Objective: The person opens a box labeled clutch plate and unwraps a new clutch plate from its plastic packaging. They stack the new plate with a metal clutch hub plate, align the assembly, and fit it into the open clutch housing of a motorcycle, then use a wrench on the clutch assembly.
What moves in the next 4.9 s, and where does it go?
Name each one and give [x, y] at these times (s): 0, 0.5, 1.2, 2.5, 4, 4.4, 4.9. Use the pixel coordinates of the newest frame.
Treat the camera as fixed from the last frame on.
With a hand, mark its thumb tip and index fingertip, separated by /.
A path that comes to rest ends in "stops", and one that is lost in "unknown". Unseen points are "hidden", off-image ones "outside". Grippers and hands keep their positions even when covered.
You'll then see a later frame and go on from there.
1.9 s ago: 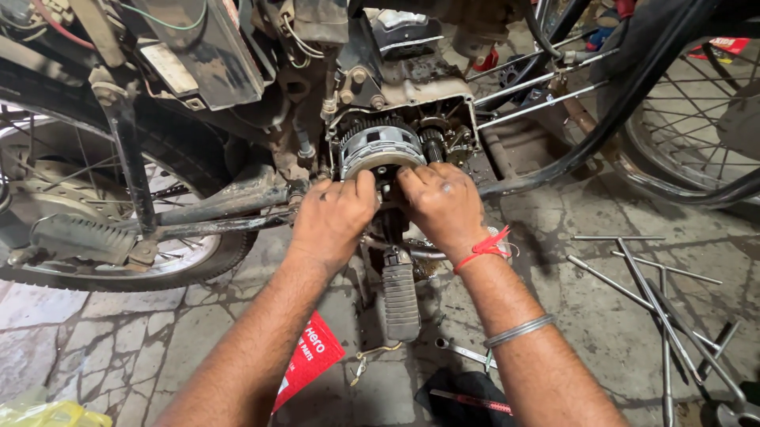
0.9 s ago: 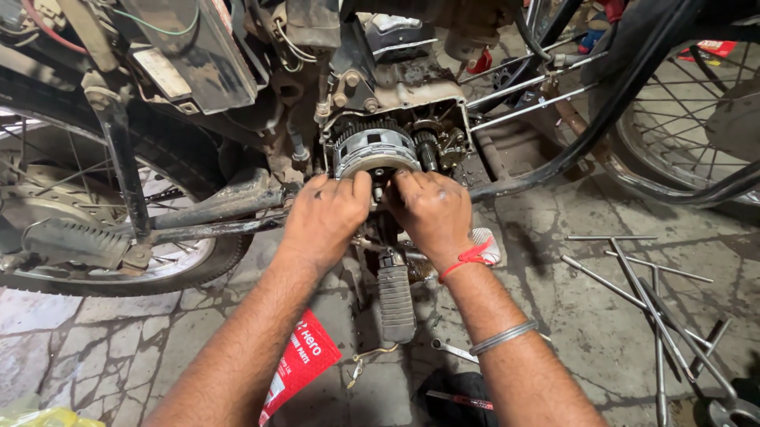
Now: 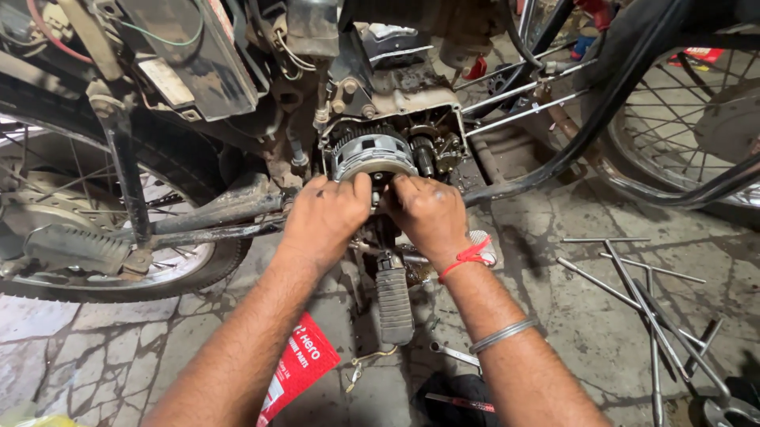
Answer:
round metal clutch hub and plate stack: [375, 174] [374, 173] [372, 173] [380, 174] outside outside outside
bent metal kick-start lever: [689, 351] [689, 351] [689, 351] [689, 351] [689, 351] [675, 338] [679, 362]
left hand: [343, 203]/[353, 194] [342, 201]/[351, 193] [347, 204]/[351, 198] [342, 201]/[352, 194] outside [497, 338]/[472, 335] [480, 296]/[458, 297]
right hand: [386, 195]/[398, 188] [388, 198]/[396, 186] [398, 191]/[393, 179] [387, 191]/[401, 191] outside [691, 369]/[708, 368] [663, 333]/[670, 369]

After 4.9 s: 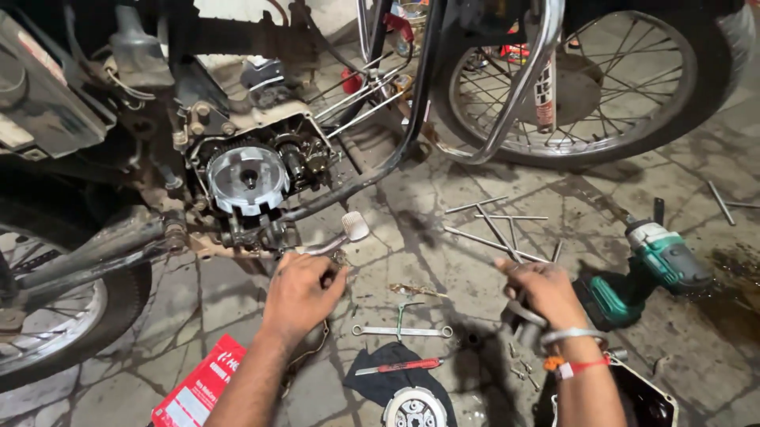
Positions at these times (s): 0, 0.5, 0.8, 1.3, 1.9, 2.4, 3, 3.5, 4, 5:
bent metal kick-start lever: [518, 285] [382, 178] [376, 174] [381, 171] [386, 172] [392, 159] [391, 156] [370, 157] [360, 136] [340, 145]
left hand: [345, 273]/[329, 280] [347, 272]/[329, 281] [341, 147]/[326, 138] [321, 103]/[323, 99] [335, 100]/[335, 98] [334, 103]/[336, 97] [330, 109]/[332, 100] [335, 105]/[334, 95] [338, 108]/[338, 95] [328, 297]/[315, 290]
right hand: [501, 265]/[514, 292] [387, 164]/[386, 191] [386, 169]/[382, 190] [391, 173]/[386, 192] [397, 178]/[389, 198] [397, 165]/[410, 196] [393, 163]/[412, 188] [365, 166]/[380, 187] [351, 134]/[369, 146] [337, 155]/[350, 140]

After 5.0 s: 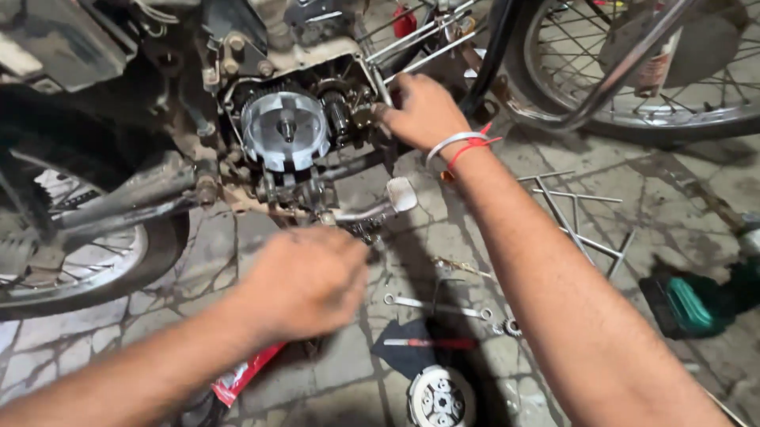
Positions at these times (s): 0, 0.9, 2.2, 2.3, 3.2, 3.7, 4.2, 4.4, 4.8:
round metal clutch hub and plate stack: [436, 399] [425, 398] [207, 177] [201, 162] [211, 146] stops
bent metal kick-start lever: [385, 101] [369, 109] stops
left hand: [360, 276]/[347, 267] [426, 394]/[426, 390] [245, 197]/[248, 181] [241, 189]/[244, 175] [244, 182]/[245, 173] [247, 180]/[246, 176] [249, 186]/[251, 176] stops
right hand: [380, 112]/[396, 95] [444, 407]/[453, 395] [302, 179]/[298, 170] [299, 169]/[294, 159] [297, 160]/[295, 151] [296, 160]/[291, 149] stops

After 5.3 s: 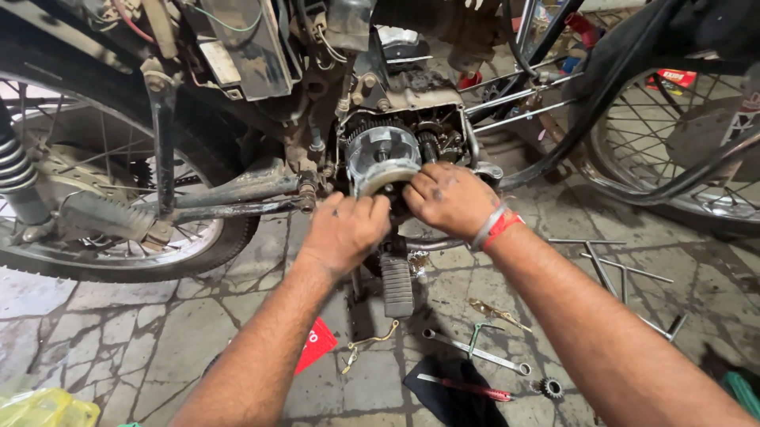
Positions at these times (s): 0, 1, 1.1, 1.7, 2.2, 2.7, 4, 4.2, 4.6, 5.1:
round metal clutch hub and plate stack: [389, 187] [432, 245] [430, 246] [421, 254] [418, 259] [440, 285] [386, 184] [383, 173] [385, 167] [386, 165]
left hand: [371, 211]/[371, 212] [365, 168]/[372, 157] [358, 174]/[368, 164] [363, 172]/[371, 161] [369, 171]/[367, 169] [372, 185]/[382, 155] [376, 217]/[365, 202] [374, 199]/[362, 190] stops
right hand: [421, 202]/[416, 191] [465, 250]/[468, 240] [463, 248]/[466, 240] [452, 259]/[455, 247] [445, 262]/[448, 251] [448, 277]/[453, 275] [414, 205]/[414, 194] [409, 193]/[410, 184] [411, 188]/[412, 182] [412, 184]/[409, 172]

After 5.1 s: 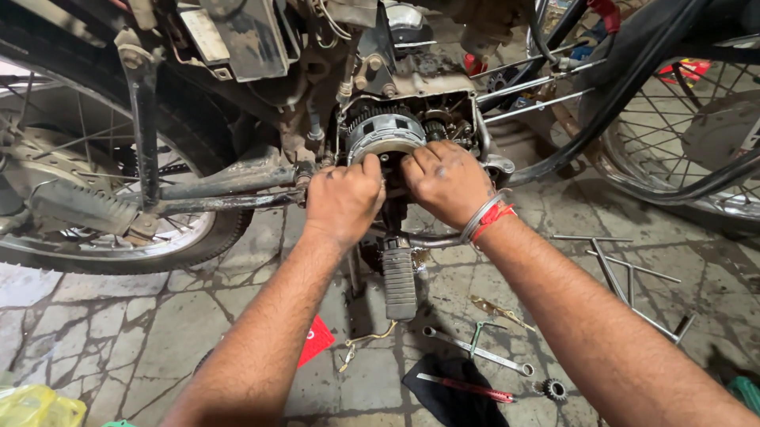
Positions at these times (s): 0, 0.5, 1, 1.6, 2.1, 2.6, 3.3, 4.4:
left hand: [377, 187]/[366, 177] [374, 184]/[364, 173] [364, 182]/[364, 170] [357, 184]/[367, 168] [357, 182]/[365, 168] [371, 176]/[364, 170] [370, 177]/[365, 168] [369, 168]/[377, 159]

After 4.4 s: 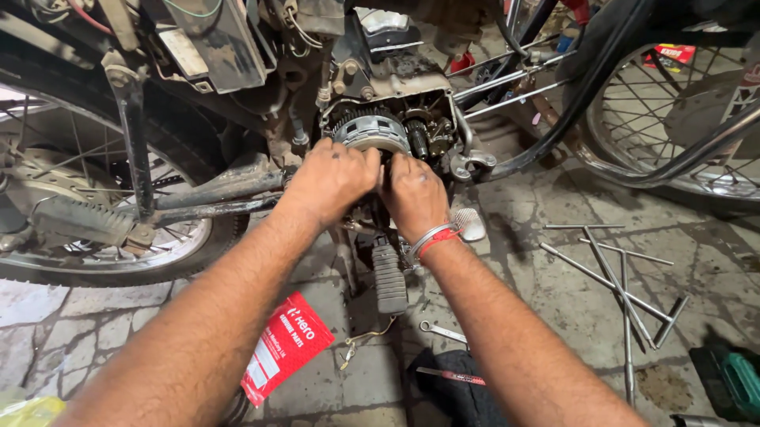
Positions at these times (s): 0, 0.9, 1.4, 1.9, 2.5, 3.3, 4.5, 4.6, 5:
left hand: [348, 174]/[355, 165] [363, 165]/[365, 162] [374, 166]/[371, 162] [368, 165]/[369, 164] [351, 173]/[364, 160] [341, 177]/[350, 165] [334, 183]/[343, 172] [335, 182]/[342, 172] [346, 182]/[346, 171]

